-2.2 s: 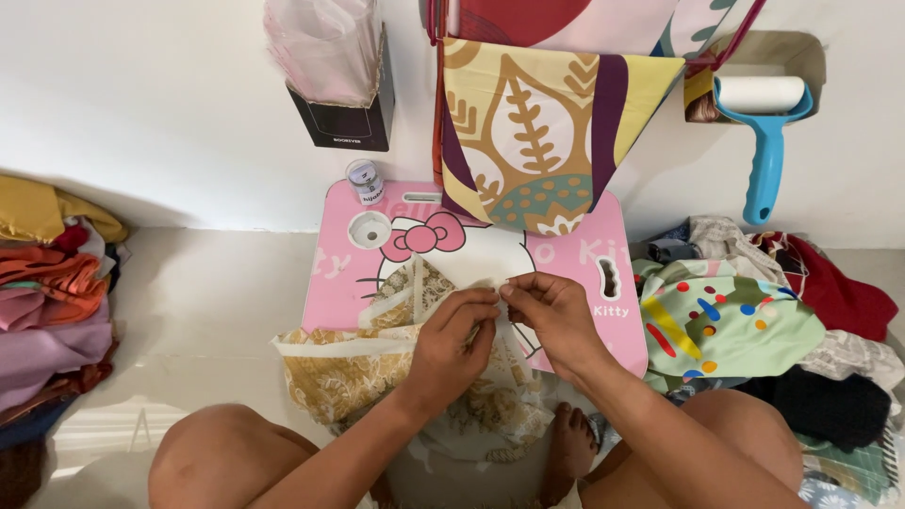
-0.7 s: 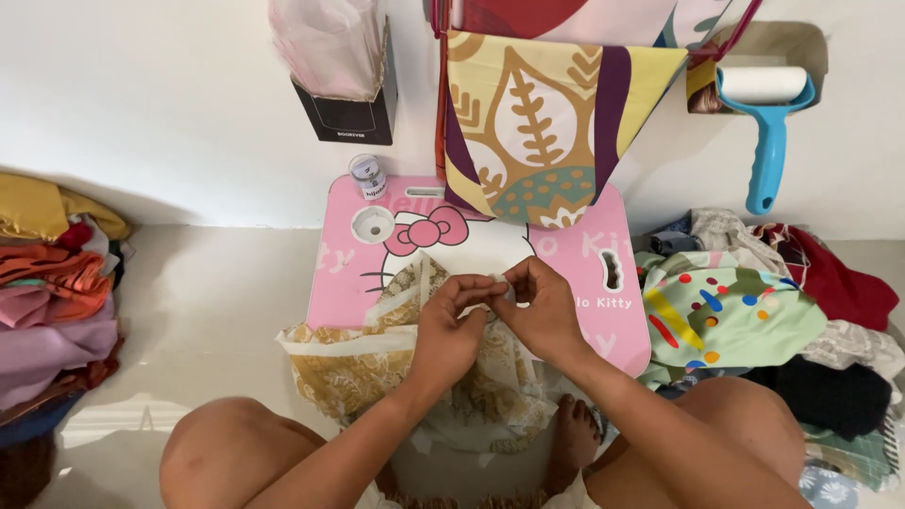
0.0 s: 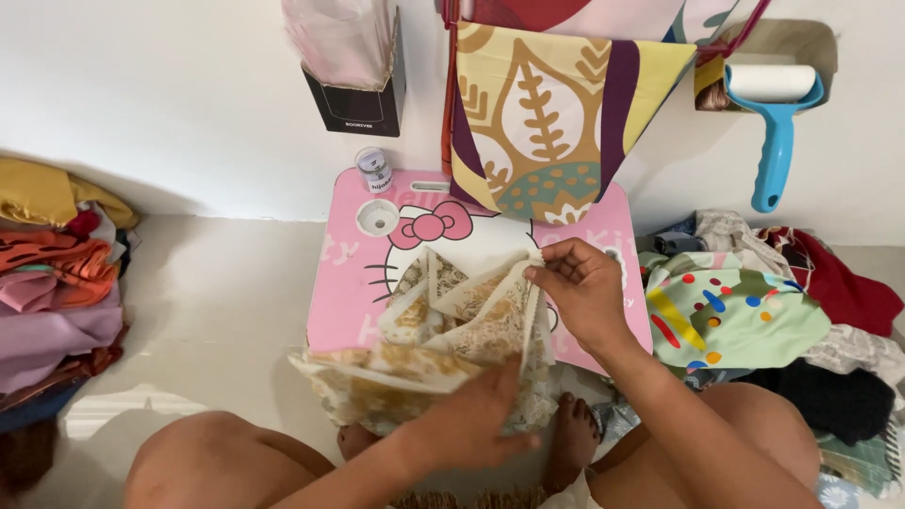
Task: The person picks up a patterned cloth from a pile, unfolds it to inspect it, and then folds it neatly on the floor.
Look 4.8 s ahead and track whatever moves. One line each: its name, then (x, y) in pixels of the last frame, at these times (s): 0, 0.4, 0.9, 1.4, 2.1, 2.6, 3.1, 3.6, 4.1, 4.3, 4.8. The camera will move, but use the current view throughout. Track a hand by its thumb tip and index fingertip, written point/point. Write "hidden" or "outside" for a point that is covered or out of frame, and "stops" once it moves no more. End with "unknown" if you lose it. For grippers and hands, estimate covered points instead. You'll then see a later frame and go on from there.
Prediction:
cream and gold floral cloth: (450, 353) (469, 381) (465, 379) (467, 382) (468, 385) (470, 384) (470, 385) (474, 383) (495, 353) (511, 337) (578, 341)
left hand: (527, 435)/(514, 363) (494, 309)/(490, 286) (494, 302)/(494, 292) (494, 308)/(493, 301) (490, 310)/(491, 306) (493, 307)/(491, 310) (493, 308)/(494, 310) (501, 310)/(501, 315) (482, 348)/(480, 351) (465, 357)/(466, 351) (461, 375)/(469, 365)
right hand: (532, 276)/(539, 260) (513, 293)/(522, 275) (513, 306)/(515, 287) (509, 295)/(507, 293) (511, 300)/(510, 305) (508, 304)/(508, 310) (499, 326)/(510, 311) (515, 304)/(516, 306) (605, 252)/(606, 249) (665, 240)/(670, 235) (822, 237)/(835, 227)

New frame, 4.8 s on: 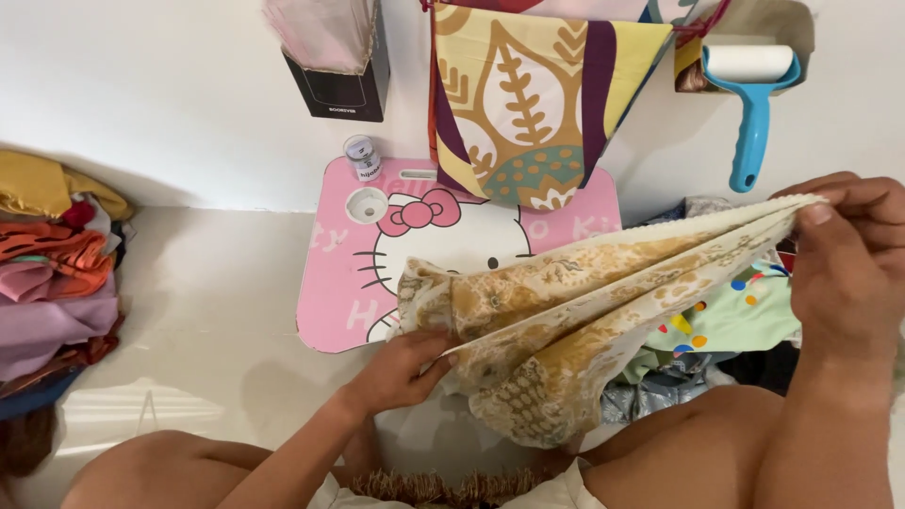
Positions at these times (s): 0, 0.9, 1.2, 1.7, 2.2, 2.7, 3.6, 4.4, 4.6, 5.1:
cream and gold floral cloth: (566, 325) (534, 314) (518, 326) (499, 312) (491, 308) (472, 310) (466, 320) (464, 318) (464, 318) (479, 313)
left hand: (450, 361)/(459, 351) (236, 227)/(227, 230) (145, 217)/(149, 226) (226, 238)/(216, 232) (215, 241)/(205, 234) (178, 257)/(167, 261) (135, 273)/(133, 264) (141, 272)/(140, 252) (148, 274)/(144, 251) (151, 272)/(157, 260)
right hand: (812, 218)/(823, 207) outside outside (818, 248)/(844, 214) (856, 226)/(854, 213) (765, 199)/(773, 194) (785, 198)/(793, 190) (781, 194)/(791, 187) (781, 192)/(791, 186) (799, 187)/(810, 182)

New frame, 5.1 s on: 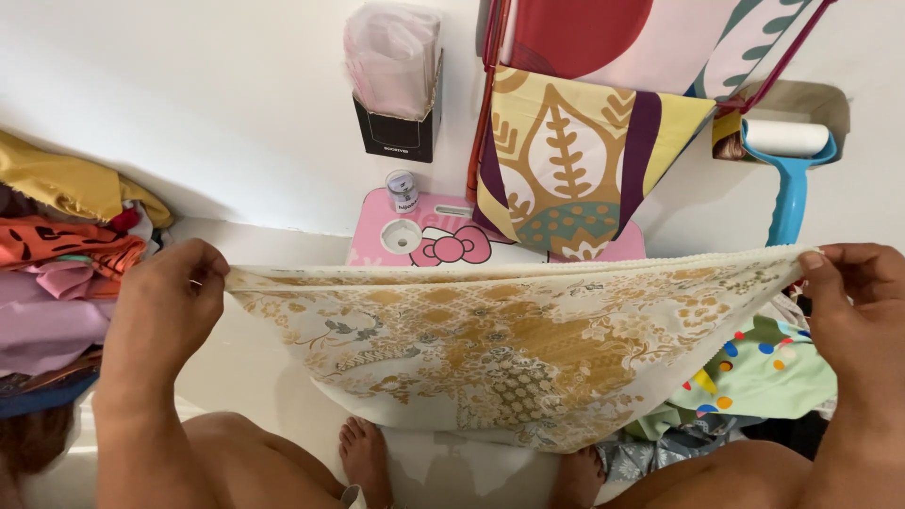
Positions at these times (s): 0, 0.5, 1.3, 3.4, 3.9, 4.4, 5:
cream and gold floral cloth: (509, 351) (507, 351) (501, 348) (473, 404) (485, 374) (473, 393) (475, 373)
left hand: (213, 283)/(219, 273) (250, 277)/(229, 272) (224, 270)/(220, 261) unknown
right hand: (818, 259)/(828, 256) (835, 249)/(843, 244) (831, 256)/(843, 251) (434, 442)/(435, 436) outside outside (625, 304)/(631, 307)

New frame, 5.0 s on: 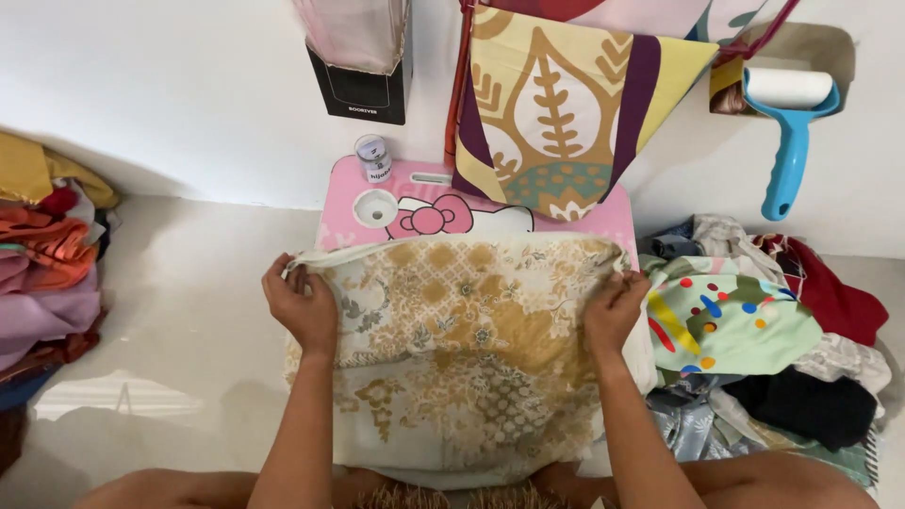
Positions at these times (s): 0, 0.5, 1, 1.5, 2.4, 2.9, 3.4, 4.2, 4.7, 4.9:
cream and gold floral cloth: (464, 353) (460, 292) (463, 286) (465, 301) (469, 314) (469, 295) (466, 299) (469, 292) (460, 286) (476, 284)
left hand: (310, 278)/(286, 255) (321, 203)/(305, 184) (320, 238)/(303, 220) (321, 223)/(310, 209) (315, 259)/(306, 239) (374, 232)/(347, 204) (387, 296)/(378, 263) (391, 243)/(387, 220) (348, 265)/(339, 240) (305, 331)/(288, 310)
right hand: (616, 273)/(622, 275) (595, 217)/(598, 219) (609, 236)/(614, 235) (627, 239)/(628, 239) (621, 276)/(637, 265) (550, 244)/(575, 219) (540, 290)/(562, 263) (546, 249)/(568, 223) (499, 275)/(520, 244) (422, 267)/(432, 234)

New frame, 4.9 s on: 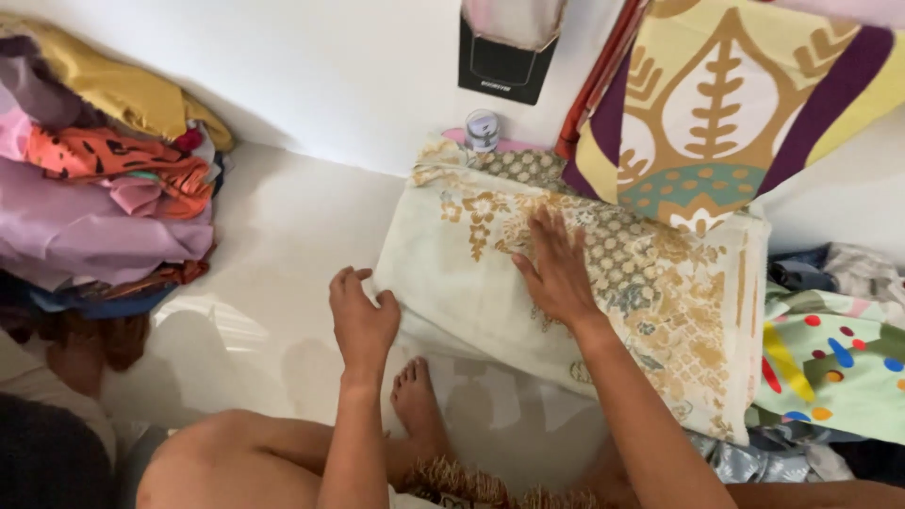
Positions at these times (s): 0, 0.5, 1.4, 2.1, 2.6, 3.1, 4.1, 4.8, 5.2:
left hand: (385, 300)/(371, 276) (403, 321)/(380, 310) (376, 338)/(373, 333) (375, 343)/(373, 343) (378, 348)/(371, 338) (368, 350)/(361, 345) (368, 344)/(365, 328) (372, 332)/(385, 334) (386, 337)/(395, 344)
right hand: (515, 252)/(529, 218) (414, 248)/(426, 213) (417, 249)/(427, 213) (397, 240)/(411, 203) stops

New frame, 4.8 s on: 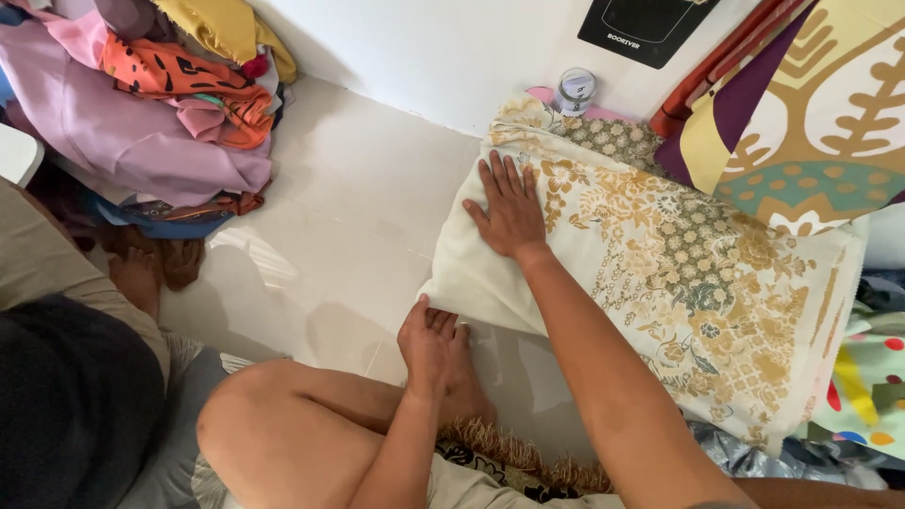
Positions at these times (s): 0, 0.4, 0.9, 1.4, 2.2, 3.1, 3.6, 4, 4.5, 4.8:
left hand: (427, 293)/(438, 297) (439, 300)/(446, 309) (455, 303)/(452, 311) (479, 313)/(470, 319) (503, 237)/(508, 210) (512, 219)/(517, 196) (495, 299)/(495, 281) (495, 295)/(490, 284) stops
right hand: (464, 200)/(482, 165) (465, 199)/(483, 163) (463, 198)/(482, 161) (462, 198)/(481, 162) (706, 267)/(736, 241) (761, 288)/(787, 250) (753, 338)/(757, 293) (780, 375)/(778, 356) (815, 335)/(840, 371) (762, 383)/(781, 381)

